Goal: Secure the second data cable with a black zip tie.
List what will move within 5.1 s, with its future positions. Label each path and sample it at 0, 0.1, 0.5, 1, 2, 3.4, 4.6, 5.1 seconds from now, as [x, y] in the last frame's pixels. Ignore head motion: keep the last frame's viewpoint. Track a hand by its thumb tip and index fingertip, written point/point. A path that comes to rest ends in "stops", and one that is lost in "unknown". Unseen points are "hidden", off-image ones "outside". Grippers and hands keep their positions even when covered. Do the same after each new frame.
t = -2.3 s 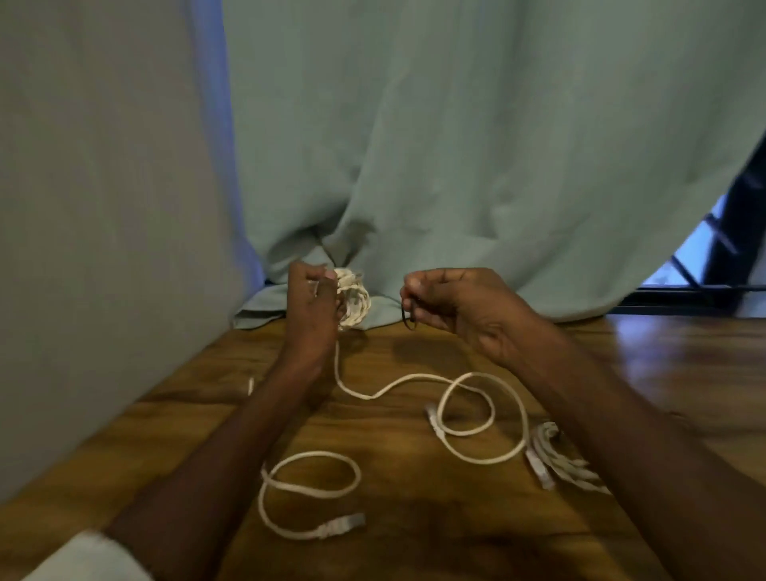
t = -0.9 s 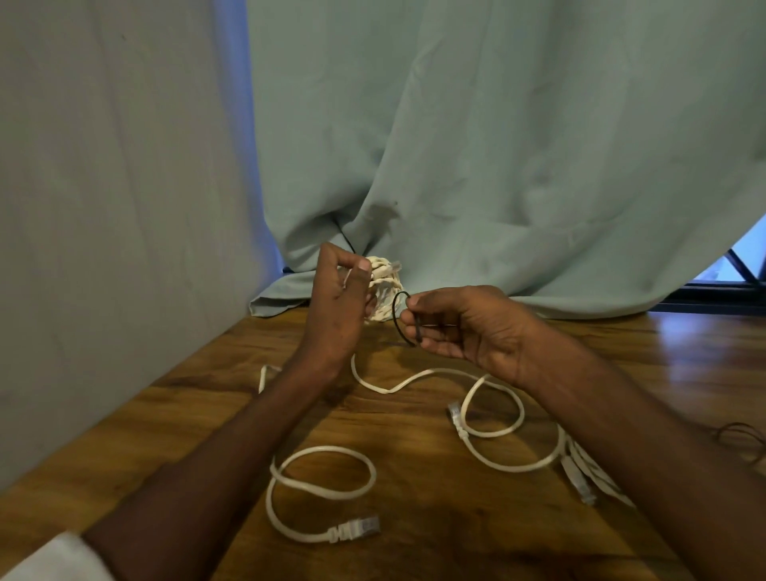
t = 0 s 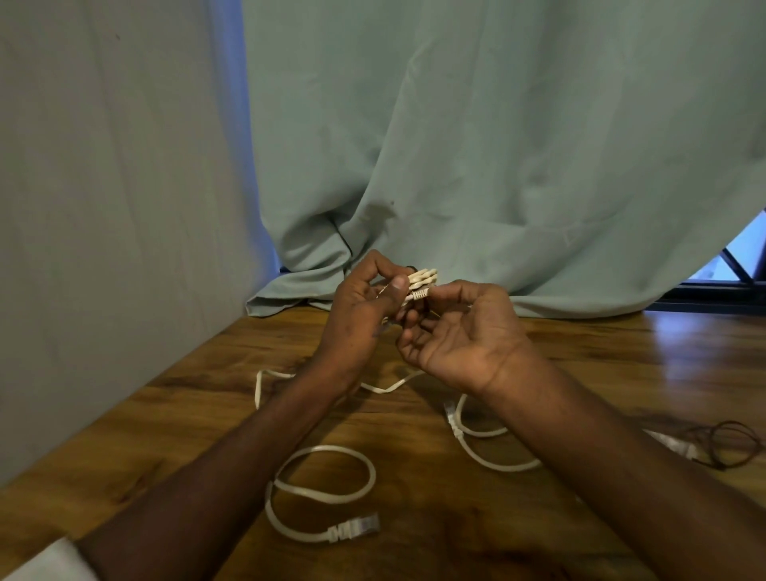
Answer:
coiled white data cable: [414, 289] [414, 286] [417, 287] [419, 297] [338, 287] [339, 300] [367, 300] [395, 330]
black zip tie: [418, 300] [412, 267] [415, 269] [421, 251] [340, 289] [351, 290] [370, 326] [416, 305]
left hand: [401, 277]/[405, 284] [401, 274]/[405, 282] [403, 272]/[410, 275] [409, 281]/[421, 236] [319, 249]/[332, 249] [322, 264]/[336, 262] [359, 270]/[376, 269] [403, 284]/[417, 290]
right hand: [423, 295]/[404, 290] [427, 285]/[404, 284] [415, 277]/[395, 286] [417, 285]/[403, 300] [371, 311]/[360, 295] [387, 290]/[382, 287] [365, 313]/[358, 320] [414, 268]/[410, 270]

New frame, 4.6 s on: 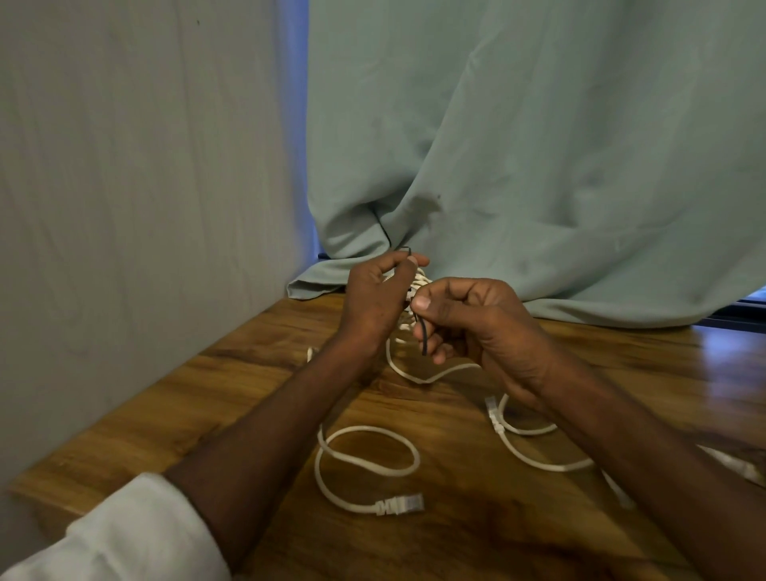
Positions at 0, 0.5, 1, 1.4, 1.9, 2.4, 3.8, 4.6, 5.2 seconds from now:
coiled white data cable: [413, 291] [440, 323] [441, 327] [441, 333] [438, 341] [437, 341] [444, 341] [437, 331] [437, 323]
black zip tie: [418, 316] [465, 299] [472, 306] [469, 308] [470, 311] [470, 311] [495, 320] [459, 272] [449, 273]
left hand: [408, 261]/[425, 261] [452, 277]/[466, 285] [458, 293]/[472, 294] [457, 298]/[470, 304] [457, 304]/[471, 307] [462, 304]/[478, 304] [462, 285]/[467, 294] [443, 270]/[454, 289] [437, 261]/[443, 285]
right hand: [419, 303]/[410, 309] [467, 263]/[462, 265] [487, 268]/[475, 271] [482, 270]/[469, 277] [482, 271]/[468, 281] [482, 273]/[470, 283] [473, 278]/[470, 274] [482, 241]/[466, 257] [456, 278]/[449, 262]

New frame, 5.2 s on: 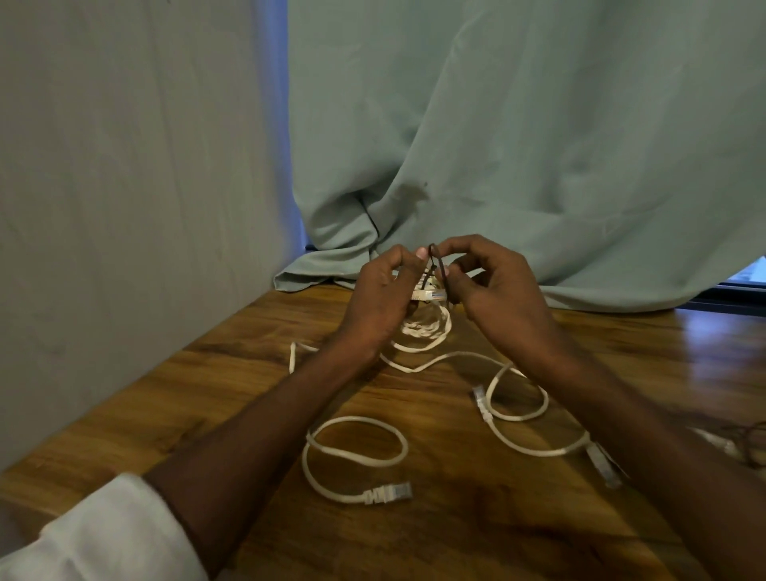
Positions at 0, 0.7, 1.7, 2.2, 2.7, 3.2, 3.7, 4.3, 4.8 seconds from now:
coiled white data cable: [425, 311] [437, 303] [431, 322] [420, 299] [427, 298] [424, 301] [422, 298] [411, 295] [426, 289]
black zip tie: [436, 261] [485, 281] [429, 279] [412, 268] [415, 265] [417, 270] [417, 274] [369, 239] [387, 242]
left hand: [424, 249]/[430, 274] [439, 249]/[444, 261] [431, 250]/[430, 273] [406, 232]/[409, 258] [415, 236]/[442, 257] [418, 242]/[433, 272] [419, 245]/[423, 274] [398, 245]/[392, 261] [418, 237]/[418, 250]
right hand: [442, 266]/[435, 250] [467, 285]/[462, 272] [437, 286]/[434, 265] [410, 351]/[411, 257] [425, 319]/[423, 257] [404, 343]/[422, 269] [416, 323]/[430, 281] [399, 321]/[422, 254] [415, 318]/[412, 247]

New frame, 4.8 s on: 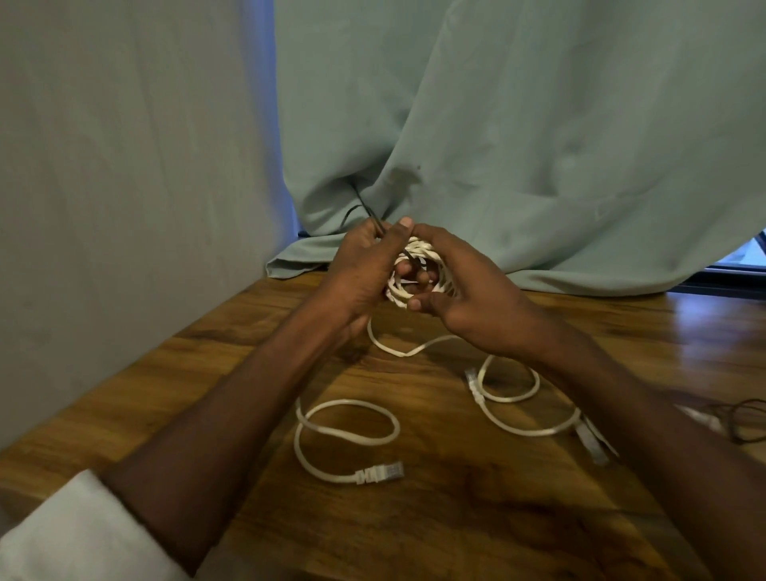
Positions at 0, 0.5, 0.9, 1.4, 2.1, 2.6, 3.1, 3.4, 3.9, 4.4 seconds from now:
coiled white data cable: [418, 272] [407, 292] [407, 288] [413, 295] [396, 278] [378, 269] [394, 273] [391, 279] [417, 290] [441, 271]
black zip tie: [378, 225] [361, 218] [369, 225] [407, 228] [438, 261] [376, 260] [393, 286] [427, 240] [423, 260] [460, 239]
left hand: [410, 220]/[410, 233] [398, 234]/[392, 240] [403, 232]/[401, 251] [415, 230]/[403, 255] [380, 215]/[384, 243] [351, 205]/[368, 229] [378, 215]/[386, 240] [384, 217]/[387, 242] [420, 226]/[408, 250] [449, 284]/[439, 236]
right hand: [407, 302]/[403, 230] [397, 340]/[396, 246] [403, 319]/[406, 247] [438, 250]/[417, 233] [438, 238]/[425, 245] [430, 253]/[457, 244] [396, 272]/[389, 284] [403, 275]/[396, 273] [441, 247]/[424, 256] [483, 210]/[468, 220]

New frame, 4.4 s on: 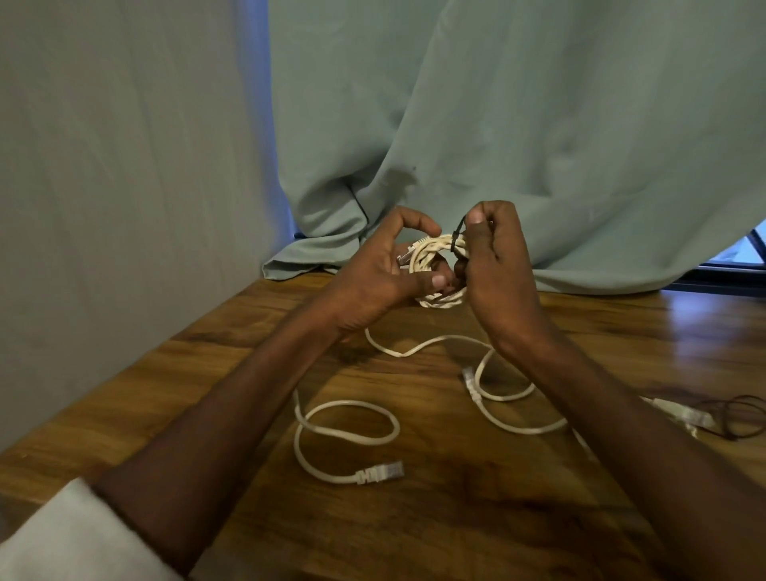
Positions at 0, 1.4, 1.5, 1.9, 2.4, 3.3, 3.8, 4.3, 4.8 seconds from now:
coiled white data cable: [437, 271] [425, 276] [425, 276] [411, 255] [411, 250] [450, 290] [453, 298] [475, 292] [448, 281]
black zip tie: [456, 240] [437, 249] [438, 249] [429, 240] [414, 251] [463, 262] [468, 255] [480, 268] [436, 251]
left hand: [446, 284]/[435, 236] [418, 236]/[441, 243] [422, 242]/[441, 243] [400, 233]/[405, 223] [391, 227]/[395, 219] [459, 268]/[455, 249] [463, 283]/[457, 255] [475, 286]/[479, 254] [424, 268]/[437, 246]
right hand: [478, 210]/[464, 220] [447, 220]/[439, 230] [448, 224]/[440, 232] [441, 242]/[432, 249] [421, 268]/[407, 275] [476, 236]/[465, 251] [470, 222]/[465, 243] [473, 226]/[477, 249] [456, 224]/[478, 230]

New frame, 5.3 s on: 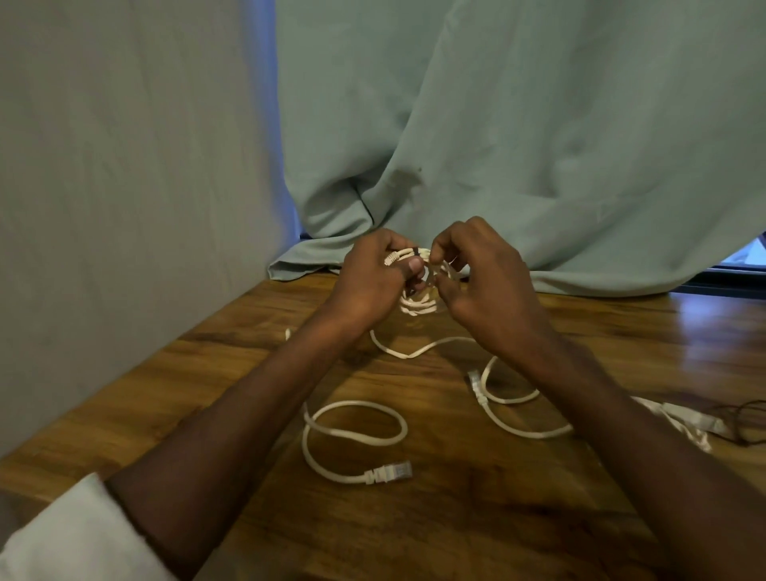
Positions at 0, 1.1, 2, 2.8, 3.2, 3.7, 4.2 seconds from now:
coiled white data cable: [418, 280] [424, 281] [449, 307] [429, 268] [423, 286] [417, 302] [417, 302]
black zip tie: [418, 254] [428, 256] [459, 264] [419, 249] [419, 264] [425, 296] [415, 286]
left hand: [410, 260]/[411, 259] [415, 251]/[411, 250] [445, 289]/[445, 256] [411, 260]/[415, 240] [414, 271]/[414, 260] [394, 291]/[418, 278] [398, 291]/[419, 280]
right hand: [434, 276]/[433, 257] [449, 249]/[437, 243] [461, 252]/[453, 261] [432, 247]/[439, 236] [436, 272]/[431, 258] [434, 298]/[410, 277] [426, 299]/[409, 287]

